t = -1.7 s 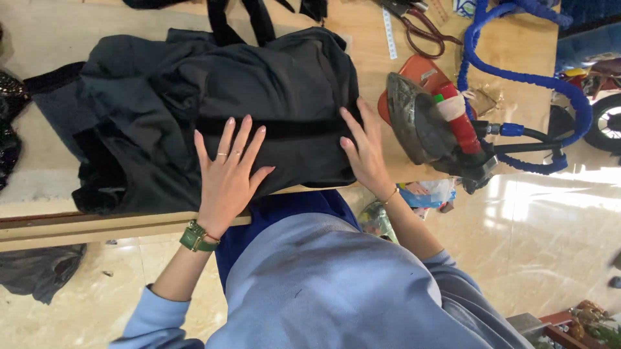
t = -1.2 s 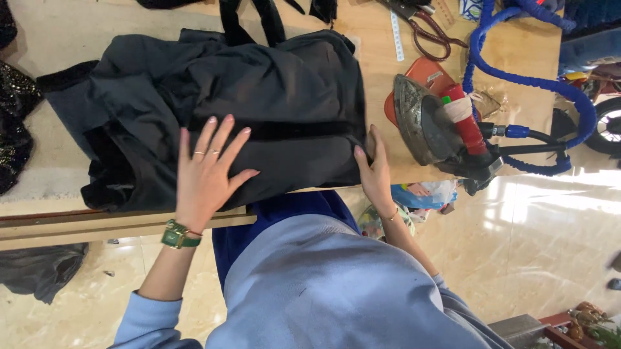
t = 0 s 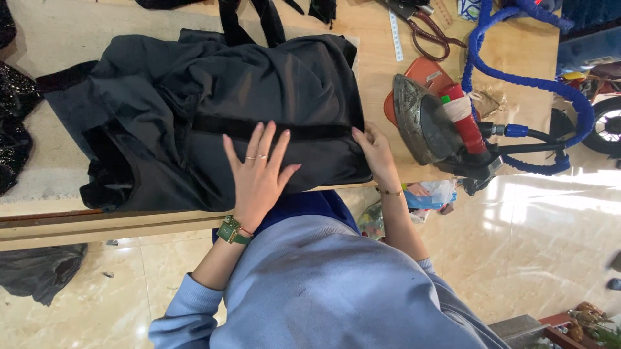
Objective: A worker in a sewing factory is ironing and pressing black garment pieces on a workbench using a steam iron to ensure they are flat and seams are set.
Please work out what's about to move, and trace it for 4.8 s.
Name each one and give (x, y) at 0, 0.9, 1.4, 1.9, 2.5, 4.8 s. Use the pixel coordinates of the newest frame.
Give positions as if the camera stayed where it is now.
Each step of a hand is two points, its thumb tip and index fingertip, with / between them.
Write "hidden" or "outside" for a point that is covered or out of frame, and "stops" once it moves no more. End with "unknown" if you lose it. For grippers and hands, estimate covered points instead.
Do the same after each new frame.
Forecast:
black satin garment with velvet trim: (225, 118) (228, 121) (223, 122) (183, 115) (183, 113) (75, 68)
tan rounded pressing pad: hidden hidden hidden (300, 140) (292, 156) (206, 212)
left hand: (303, 165)/(293, 133) (271, 118)/(257, 81) (236, 160)/(175, 144) (43, 125)/(37, 121) (245, 176)/(222, 163) outside
right hand: (356, 126)/(356, 120) (382, 118)/(378, 125) (365, 159)/(350, 147) (322, 157)/(311, 126) (304, 137)/(341, 109) outside

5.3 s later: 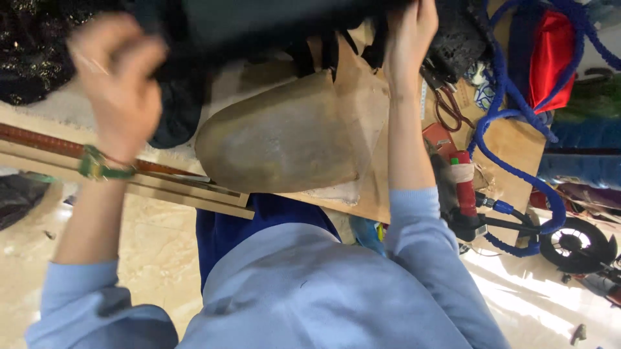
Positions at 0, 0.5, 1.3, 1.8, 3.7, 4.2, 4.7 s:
black satin garment with velvet trim: (243, 34) (242, 83) (238, 74) (204, 62) stops
black velvet fabric strip: (376, 44) (376, 44) (376, 44) (385, 22) outside (351, 5) (304, 22)
left hand: (138, 79)/(148, 44) (207, 158)/(218, 139) (273, 171)/(260, 135) (304, 169)/(294, 130) unknown
right hand: (361, 12)/outside (365, 113)/(365, 81) (349, 134)/(343, 100) (391, 2)/outside outside outside (420, 23)/(419, 27)

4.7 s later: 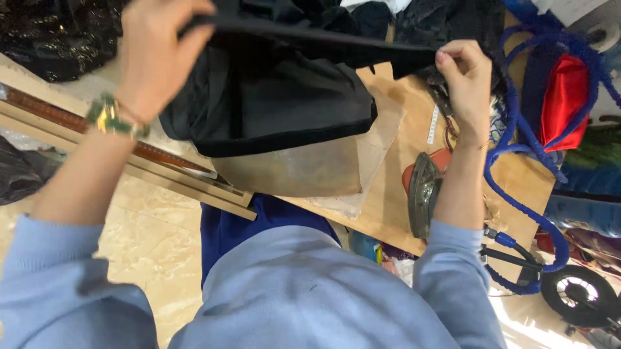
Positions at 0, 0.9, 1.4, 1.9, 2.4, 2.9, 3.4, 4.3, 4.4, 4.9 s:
black velvet fabric strip: (325, 44) (308, 118) (304, 119) (297, 125) (279, 110) (273, 114) (272, 110) (266, 117) stops
steam iron with red handle: (427, 199) (427, 199) (441, 206) (395, 176) (292, 143) (285, 144) (266, 140) (320, 141) (312, 140) (260, 144)
left hand: (219, 26)/(215, 6) (303, 182)/(297, 140) (325, 181)/(321, 141) (264, 155)/(252, 138) (238, 138)/(230, 140) (203, 156)/(203, 155) (199, 155)/(198, 151) (171, 169)/(178, 166) (169, 170)/(176, 166) (173, 164)/(183, 162)
right hand: (435, 58)/(434, 61) (318, 167)/(315, 133) (448, 203)/(476, 192) (405, 181)/(429, 165) (315, 157)/(340, 140) (308, 167)/(335, 140) (285, 163)/(308, 139) (338, 157)/(364, 134) (333, 157)/(359, 134) (286, 167)/(311, 141)

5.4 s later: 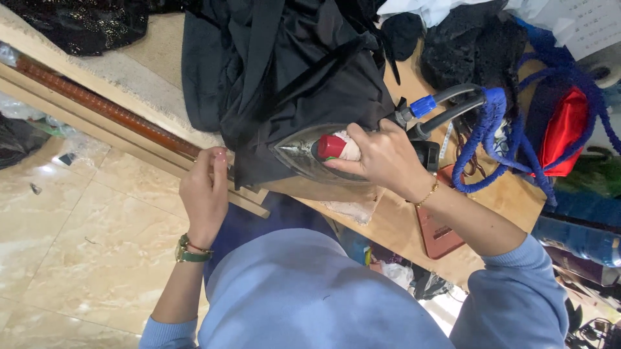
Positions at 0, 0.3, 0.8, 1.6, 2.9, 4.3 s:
black satin garment with velvet trim: (257, 60) (257, 60) (257, 60) (257, 60) (275, 60) (271, 42)
black velvet fabric strip: (310, 114) (310, 114) (335, 130) (472, 87) (436, 93) (436, 93)
steam iron with red handle: (335, 152) (366, 152) (420, 201) (445, 220) stops
left hand: (216, 154)/(225, 154) (236, 158)/(234, 155) (249, 167)/(237, 158) (465, 83)/(474, 38) (285, 102)/(292, 95) (198, 10)/(182, 19)
right hand: (328, 165)/(354, 144) (360, 164)/(387, 142) (426, 213)/(443, 200) (465, 215)/(462, 216) (356, 116)/(359, 99) (410, 45)/(417, 29)

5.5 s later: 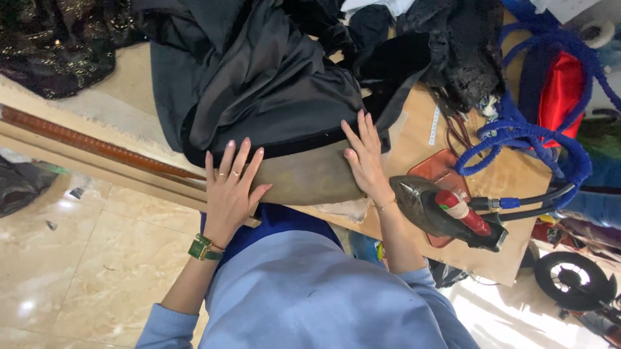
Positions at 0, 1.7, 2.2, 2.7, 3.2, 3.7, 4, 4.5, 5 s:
black satin garment with velvet trim: (257, 85) (231, 61) stops
black velvet fabric strip: (396, 73) (449, 68) (504, 35) (317, 28) (304, 134) (296, 125) (302, 127) (297, 125) (285, 135)
steam iron with red handle: (444, 211) (444, 211) (444, 211) (444, 211) (444, 211) (444, 211) (444, 211) (441, 207) (365, 165)
right hand: (345, 149)/(344, 121) (479, 55)/(475, 38) (504, 11)/(510, 26) (435, 50)/(427, 41) (384, 140)/(380, 135) (307, 173)/(297, 131) (382, 172)/(392, 138) (428, 215)/(447, 199) (375, 169)/(390, 138)

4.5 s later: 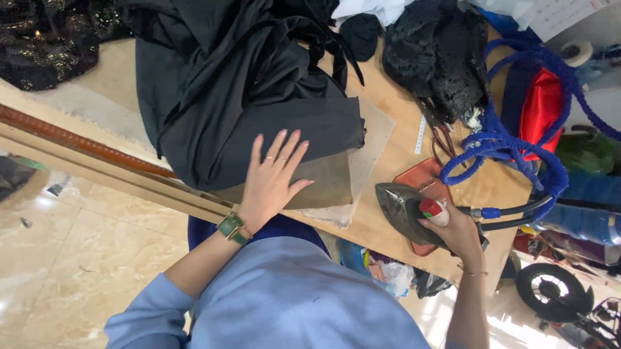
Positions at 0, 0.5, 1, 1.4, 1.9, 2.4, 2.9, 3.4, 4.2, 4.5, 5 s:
black velvet fabric strip: (286, 128) (278, 137) (259, 126) (256, 139) (226, 126) (231, 127) (246, 140) (231, 130) (260, 137) (274, 137) (312, 128)
steam iron with red handle: (427, 215) (350, 171) (248, 154) (317, 144) (241, 154) (237, 155) (334, 144) (247, 158) (349, 159) (399, 191) (439, 214)
left hand: (311, 182)/(308, 144) (229, 166)/(216, 144) (184, 143)/(177, 145) (168, 146)/(164, 151) (123, 160)/(129, 163) (130, 180)/(134, 184) (149, 169)/(130, 164) (151, 178)/(130, 172) (220, 193)/(213, 177) (210, 190)/(206, 182) (261, 88)/(259, 88)
right hand: (414, 223)/(433, 207) (363, 175)/(378, 145) (268, 167)/(290, 142) (328, 154)/(347, 132) (254, 177)/(276, 144) (250, 180)/(274, 143) (337, 154)/(357, 131) (256, 173)/(275, 133) (350, 164)/(371, 142) (406, 188)/(413, 174) (447, 201)/(451, 204)

